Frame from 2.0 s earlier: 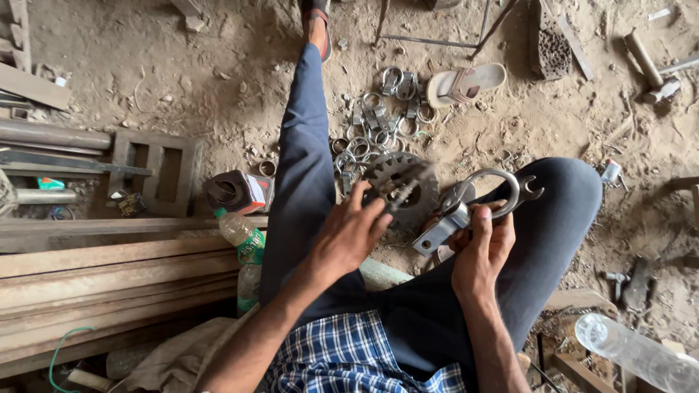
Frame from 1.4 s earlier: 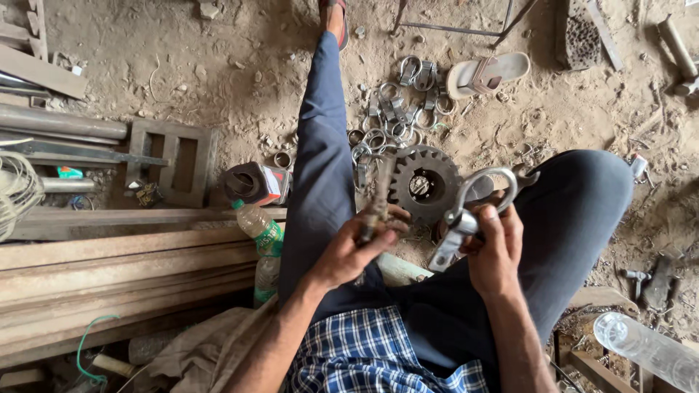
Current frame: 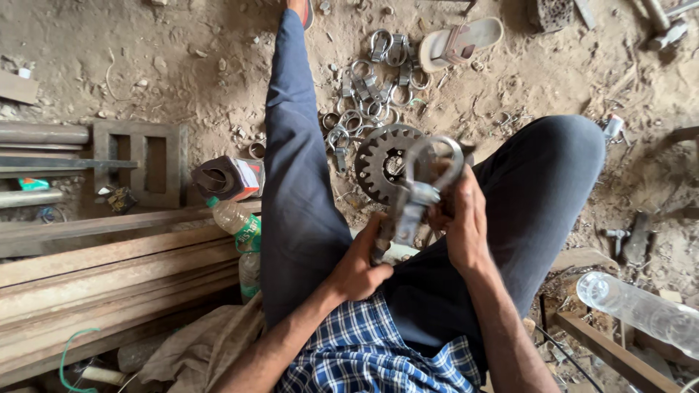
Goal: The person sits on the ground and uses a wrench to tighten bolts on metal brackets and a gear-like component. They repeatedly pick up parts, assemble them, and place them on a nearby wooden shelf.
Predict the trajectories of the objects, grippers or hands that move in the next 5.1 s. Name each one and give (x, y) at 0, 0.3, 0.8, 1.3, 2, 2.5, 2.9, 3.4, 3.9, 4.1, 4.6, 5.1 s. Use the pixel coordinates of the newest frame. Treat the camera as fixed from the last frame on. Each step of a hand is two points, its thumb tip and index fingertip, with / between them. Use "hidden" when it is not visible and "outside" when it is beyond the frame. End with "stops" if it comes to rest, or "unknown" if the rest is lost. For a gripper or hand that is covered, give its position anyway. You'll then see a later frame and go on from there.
metal pliers with dark handles: (386, 229) (351, 203) (370, 204) (376, 209) (368, 204) (361, 209) (358, 228) (357, 225) (368, 231) (381, 233) (360, 218) (362, 212)
open-ended steel wrench: (457, 177) (438, 187) (435, 182) (438, 179) (405, 180) (387, 201) (392, 209) (392, 208) (456, 201) (481, 195) (472, 185) (427, 187)
steel ring clamp with bracket: (424, 183) (359, 145) (389, 151) (398, 156) (385, 151) (372, 151) (379, 155) (370, 153) (400, 173) (419, 180) (369, 148) (378, 153)
left hand: (388, 270)/(395, 230) (369, 232)/(368, 214) (379, 241)/(370, 202) (380, 244)/(373, 207) (382, 242)/(366, 199) (378, 240)/(380, 227) (368, 264)/(376, 257) (364, 264)/(388, 229) (357, 278)/(394, 248) (371, 282)/(397, 255) (373, 258)/(385, 221) (372, 239)/(362, 200)
right hand: (462, 182)/(439, 173) (432, 194)/(429, 178) (436, 191)/(426, 175) (446, 185)/(438, 172) (412, 196)/(407, 163) (383, 237)/(377, 208) (382, 249)/(386, 234) (387, 240)/(395, 212) (473, 214)/(463, 196) (535, 199)/(495, 191) (492, 188)/(482, 181) (452, 197)/(449, 184)

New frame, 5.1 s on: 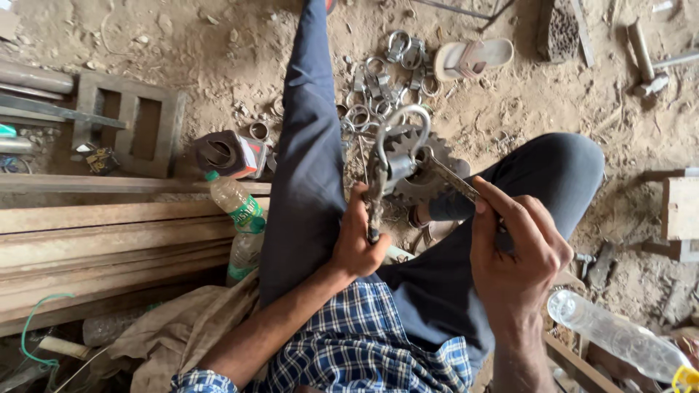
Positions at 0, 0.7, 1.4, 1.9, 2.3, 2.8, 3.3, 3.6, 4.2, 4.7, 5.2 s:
metal pliers with dark handles: (375, 205) (374, 202) (369, 202) (381, 208) (388, 215) (393, 216) (396, 209) (333, 276) (316, 285) stops
open-ended steel wrench: (462, 187) (447, 190) (418, 189) (436, 186) (447, 189) (463, 169) (493, 150) (481, 162) (461, 163) (438, 168) hidden
steel ring clamp with bracket: (401, 150) (399, 146) (389, 137) (410, 141) (426, 156) (416, 152) (414, 152) (420, 163) (420, 163) (408, 168) (380, 161)
left hand: (381, 233)/(377, 193) (382, 234)/(375, 192) (378, 243)/(390, 214) (383, 255)/(401, 226) (379, 264)/(397, 238) (384, 258)/(384, 258) (385, 255)/(390, 210) (313, 296)/(313, 258) (388, 202)/(369, 166) (396, 155)/(400, 158) (357, 140)/(375, 131)
right hand: (485, 199)/(486, 186) (469, 199)/(465, 181) (421, 231)/(409, 210) (428, 228)/(418, 208) (450, 228)/(439, 212) (484, 200)/(462, 184) (500, 175)/(489, 167) (493, 168)/(490, 157) (472, 173)/(468, 165) (439, 174)/(443, 161) (396, 174)/(401, 171)

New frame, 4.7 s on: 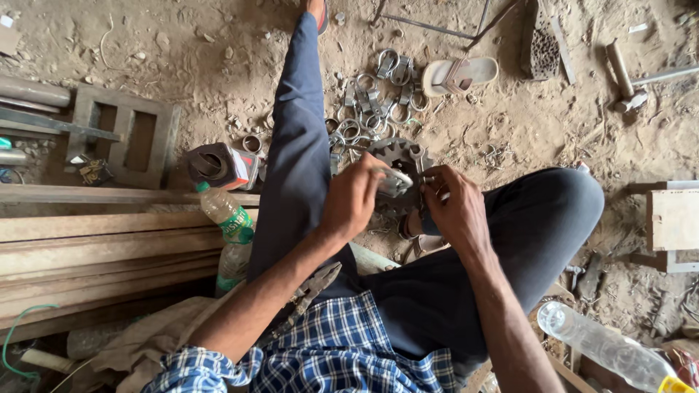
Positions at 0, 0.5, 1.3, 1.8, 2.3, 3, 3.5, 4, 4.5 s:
steel ring clamp with bracket: (393, 180) (366, 173) (372, 166) (366, 166) (366, 169) (364, 167) (364, 168) (364, 167) (372, 167)
left hand: (381, 168)/(386, 171) (344, 153)/(362, 145) (366, 152)/(377, 135) (354, 149)/(366, 130) (353, 153)/(363, 132) (351, 150)/(360, 130) (352, 151)/(361, 131) (351, 150)/(362, 130) (359, 150)/(365, 129)
right hand: (424, 186)/(428, 173) (382, 186)/(387, 183) (379, 188)/(383, 180) (381, 185)/(384, 174) (383, 192)/(386, 179) (383, 187)/(387, 180) (380, 189)/(385, 177) (382, 194)/(384, 179) (387, 191)/(389, 175)

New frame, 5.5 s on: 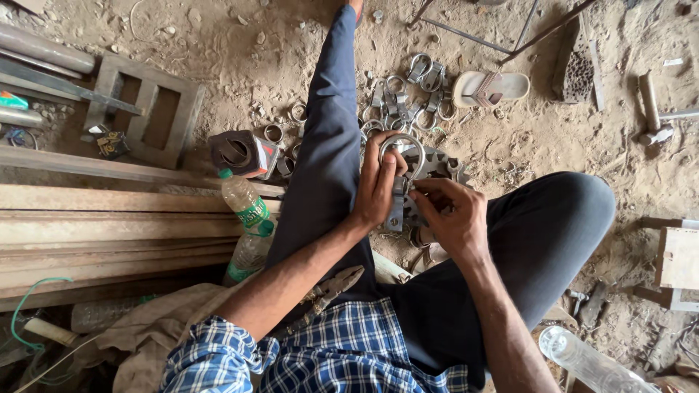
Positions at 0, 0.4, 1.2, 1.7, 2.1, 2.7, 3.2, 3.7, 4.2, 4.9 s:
steel ring clamp with bracket: (401, 171) (403, 169) (410, 171) (404, 169) (405, 167) (404, 167) (408, 166) (408, 168) (408, 163) (381, 158)
left hand: (389, 153)/(401, 138) (393, 154)/(405, 138) (404, 156)/(411, 139) (394, 154)/(405, 135) (396, 155)/(402, 134) (394, 153)/(402, 132) (409, 154)/(410, 134) (398, 157)/(405, 136) (397, 158)/(401, 134) (376, 139)/(386, 126)
right hand: (413, 195)/(419, 182) (414, 196)/(414, 183) (419, 193)/(421, 177) (410, 193)/(411, 180) (415, 196)/(406, 183) (410, 190)/(414, 177) (414, 190)/(412, 181) (414, 188)/(420, 184) (408, 190)/(408, 178) (427, 183)/(429, 169)

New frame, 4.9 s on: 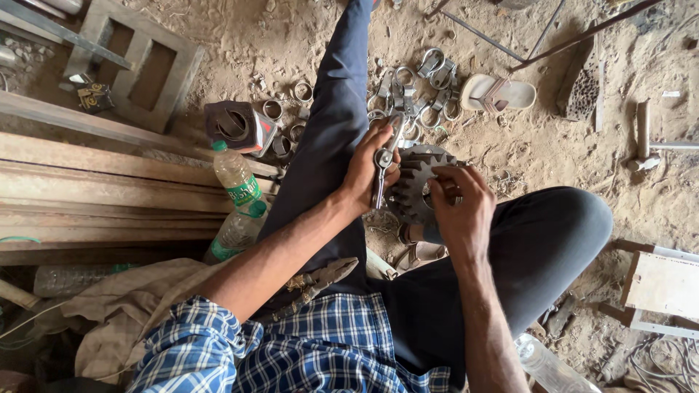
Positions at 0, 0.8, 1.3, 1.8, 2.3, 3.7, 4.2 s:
steel ring clamp with bracket: (387, 151) (395, 143) (442, 161) (443, 187) (435, 180) (475, 196) (444, 182)
left hand: (385, 131)/(396, 118) (382, 134)/(382, 121) (416, 170)/(410, 118) (409, 199)/(410, 143) (402, 197)/(412, 165) (423, 175)/(413, 160) (377, 131)/(384, 145)
right hand: (432, 183)/(435, 169) (391, 193)/(416, 152) (444, 201)/(475, 158) (448, 240)/(491, 194) (454, 206)/(457, 205) (447, 213)/(478, 200) (429, 202)/(458, 177)

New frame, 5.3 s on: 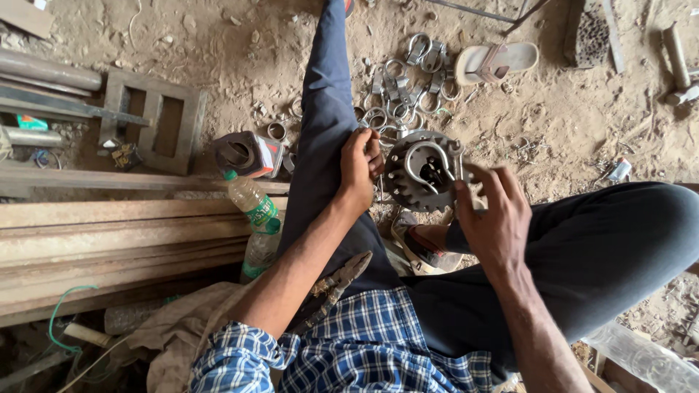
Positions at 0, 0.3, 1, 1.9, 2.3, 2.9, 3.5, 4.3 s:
left hand: (367, 132)/(373, 138) (367, 128)/(374, 143) (348, 135)/(359, 148) (360, 142)/(370, 157) (353, 141)/(363, 156) (352, 144)/(361, 159) (347, 142)/(358, 155) (358, 149)/(373, 144)
right hand: (457, 184)/(468, 167) (384, 254)/(377, 241) (346, 178)/(340, 166) (357, 175)/(356, 160) (358, 172)/(357, 156) (357, 174)/(359, 165) (357, 169)/(357, 166) (375, 167)/(370, 164)

